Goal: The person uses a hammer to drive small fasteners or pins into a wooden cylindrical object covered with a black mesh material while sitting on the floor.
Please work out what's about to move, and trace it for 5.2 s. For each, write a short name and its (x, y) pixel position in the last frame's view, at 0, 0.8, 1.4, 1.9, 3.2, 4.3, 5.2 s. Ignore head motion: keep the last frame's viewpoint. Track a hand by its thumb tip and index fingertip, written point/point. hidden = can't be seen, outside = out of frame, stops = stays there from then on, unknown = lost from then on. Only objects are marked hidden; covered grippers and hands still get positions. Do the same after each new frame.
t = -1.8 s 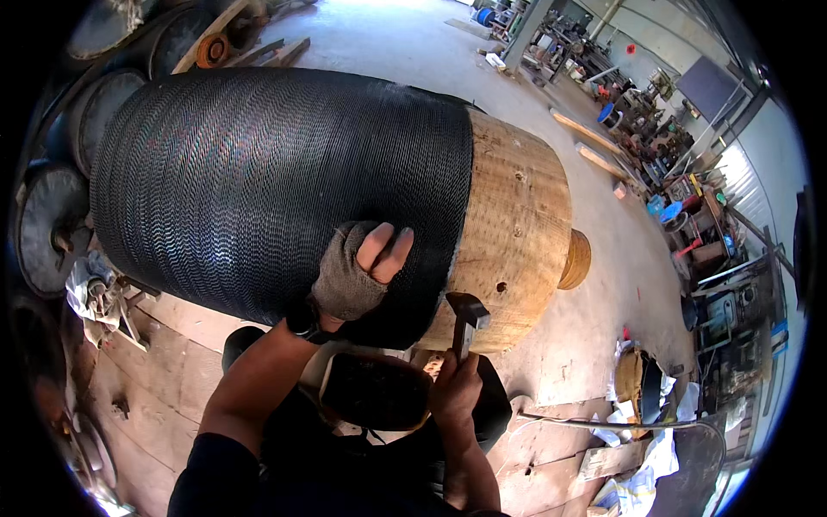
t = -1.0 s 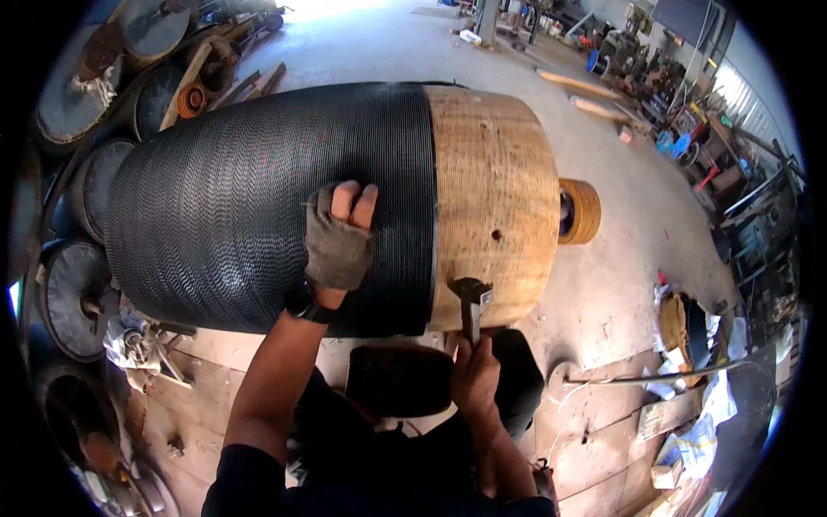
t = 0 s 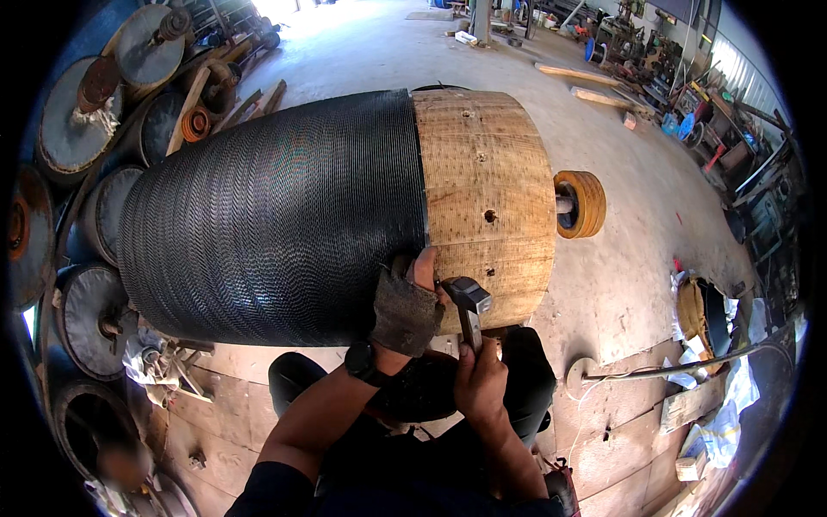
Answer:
hammer: (468, 306) (501, 317) (471, 290) (526, 322) (476, 308) (465, 288) (472, 286)
left hand: (432, 287)/(430, 246) (453, 387)/(443, 382) (458, 381)/(459, 373) (455, 382)/(441, 377) (355, 230)/(367, 205) (435, 274)/(427, 233) (452, 391)/(448, 386)
right hand: (463, 346)/(471, 347) (476, 347)/(485, 348) (472, 339)/(476, 342) (486, 344)/(486, 343) (469, 348)/(477, 349) (467, 334)/(475, 334) (471, 330)/(477, 332)

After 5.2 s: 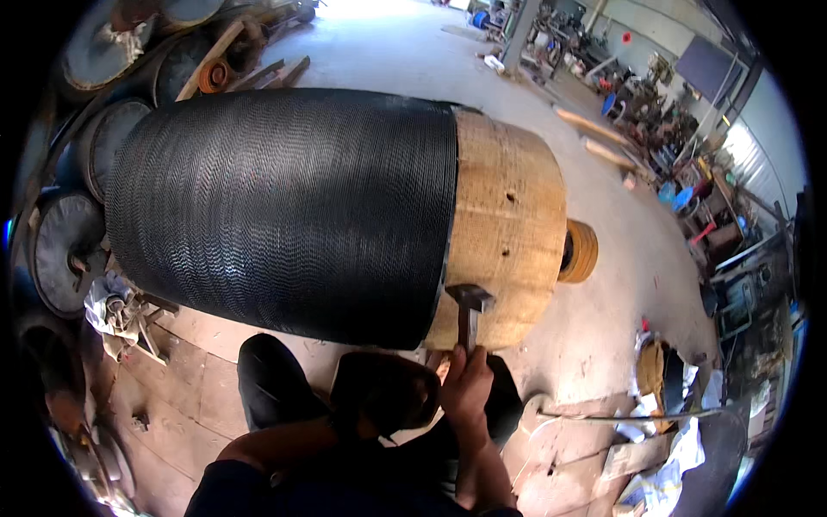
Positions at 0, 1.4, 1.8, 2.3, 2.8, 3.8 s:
hammer: (469, 309) (478, 312) (496, 324) (468, 325) (463, 315) (472, 307)
left hand: (425, 405)/(421, 398) (396, 245)/(405, 227) (397, 239)/(407, 220) (416, 274)/(432, 252) (436, 290)/(447, 256) (428, 407)/(431, 392)
right hand: (459, 351)/(463, 353) (468, 347)/(470, 355) (475, 359)/(470, 366) (455, 361)/(459, 367) (452, 355)/(460, 361) (467, 352)/(471, 352)

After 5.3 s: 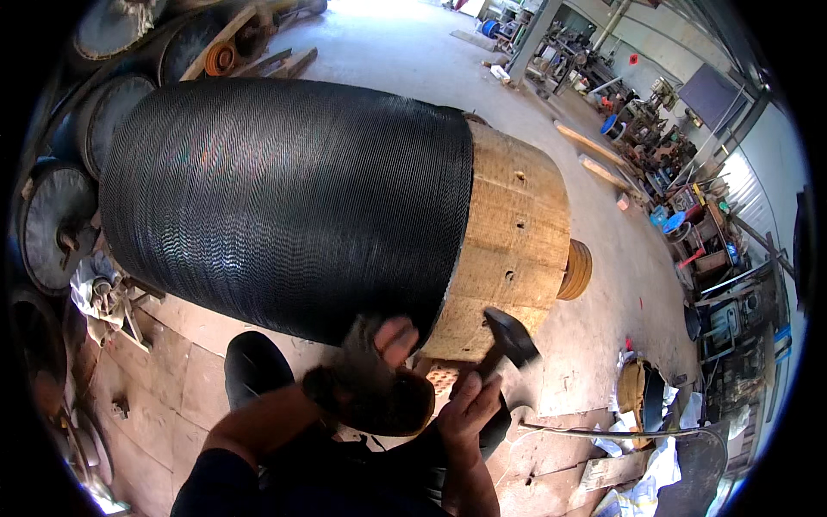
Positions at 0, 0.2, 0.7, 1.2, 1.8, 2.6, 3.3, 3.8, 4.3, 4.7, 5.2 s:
hammer: (505, 344) (471, 317) (472, 335) (460, 336) (465, 324) (460, 320) (475, 329) (478, 318) (476, 324) (490, 337) (503, 346)
left hand: (404, 348)/(416, 331) (389, 269)/(404, 250) (381, 242)/(406, 220) (429, 309)/(446, 282) (439, 302)/(453, 263) (441, 300)/(455, 261) (420, 414)/(423, 397) (425, 418)/(429, 406) (411, 333)/(422, 315) (395, 264)/(412, 241) (396, 256)/(412, 237)
right hand: (473, 372)/(467, 374) (459, 357)/(463, 358) (458, 369)/(458, 373) (450, 374)/(450, 381) (452, 364)/(456, 364) (455, 366)/(461, 361) (461, 369)/(461, 370) (460, 360)/(463, 362) (461, 366)/(461, 372) (464, 371)/(460, 380) (456, 363)/(459, 368)

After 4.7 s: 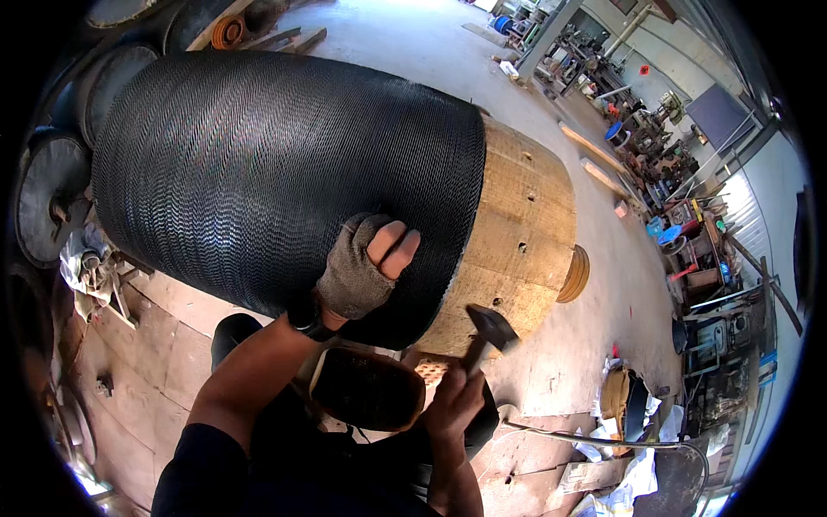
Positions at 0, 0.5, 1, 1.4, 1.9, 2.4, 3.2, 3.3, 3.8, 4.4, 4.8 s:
hammer: (487, 336) (499, 347) (457, 330) (455, 331) (459, 329) (478, 337) (520, 395) (467, 317) (476, 343) (464, 323) (460, 333)
left hand: (397, 254)/(418, 232) (398, 246)/(418, 229) (391, 224)/(420, 205) (429, 312)/(444, 288) (438, 301)/(455, 265) (433, 339)/(445, 295) (403, 403)/(405, 390) (405, 407)/(405, 394) (405, 404)/(405, 386) (392, 251)/(418, 230) (389, 232)/(421, 214)
right hand: (458, 369)/(453, 378) (450, 360)/(452, 365) (442, 360)/(448, 365) (437, 369)/(444, 370) (442, 368)/(446, 367) (456, 373)/(458, 370) (464, 375)/(459, 380) (452, 363)/(452, 371) (453, 375)/(451, 378) (451, 360)/(452, 365) (441, 364)/(447, 368)

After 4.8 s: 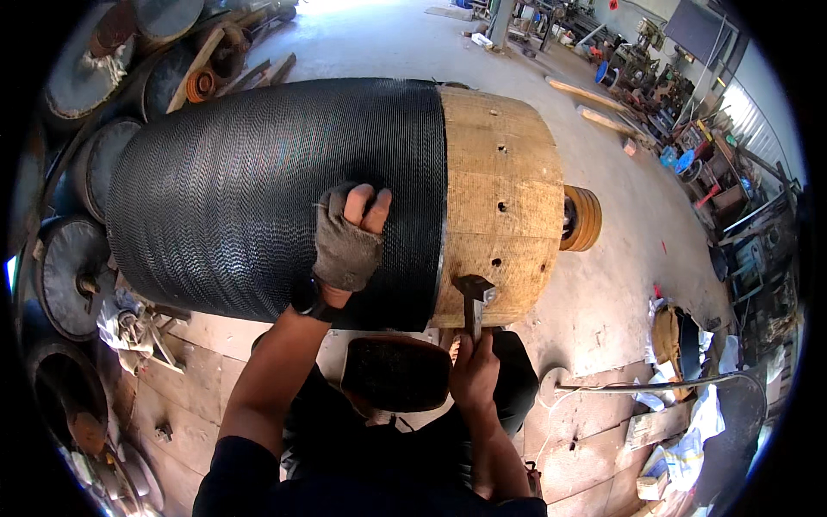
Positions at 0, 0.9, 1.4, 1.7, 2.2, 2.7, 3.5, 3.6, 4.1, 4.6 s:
hammer: (476, 300) (467, 297) (475, 294) (466, 298) (517, 326) (477, 301) (521, 327) (476, 289) (481, 299) (471, 302)
left hand: (371, 218)/(391, 192) (441, 280)/(447, 241) (440, 300)/(440, 253) (437, 386)/(439, 366) (445, 384)/(441, 377) (440, 375)/(436, 358) (394, 242)/(404, 225) (394, 241)/(403, 223) (383, 214)/(395, 195) (430, 285)/(435, 261)

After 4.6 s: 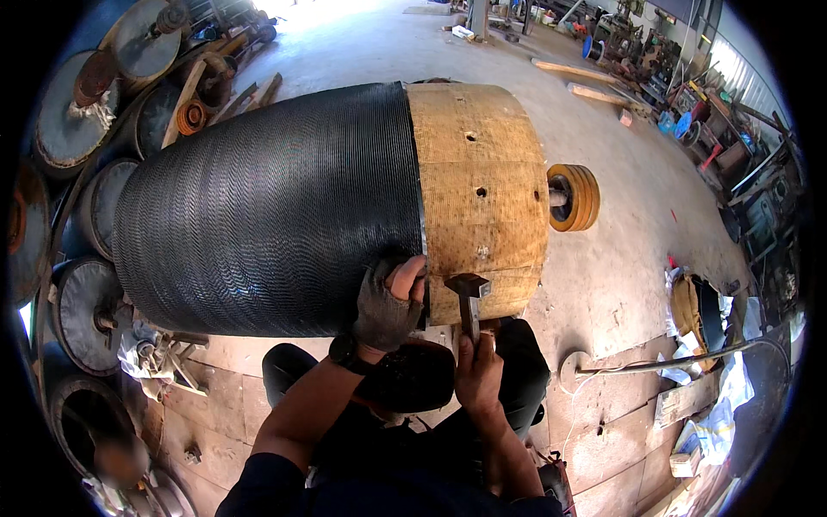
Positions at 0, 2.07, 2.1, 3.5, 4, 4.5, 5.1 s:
hammer: (469, 297) (463, 279) (464, 283) (473, 286) (462, 297) (463, 285) (471, 290)
left hand: (421, 284)/(422, 260) (454, 377)/(447, 371) (453, 378)/(447, 372) (351, 232)/(363, 204) (416, 279)/(425, 250) (421, 271)/(424, 236) (434, 267)/(426, 227)
right hand: (464, 340)/(472, 345) (464, 321)/(466, 328) (462, 326)/(465, 329) (461, 325)/(473, 324) (458, 339)/(465, 340) (461, 330)/(467, 333) (461, 327)/(470, 329)

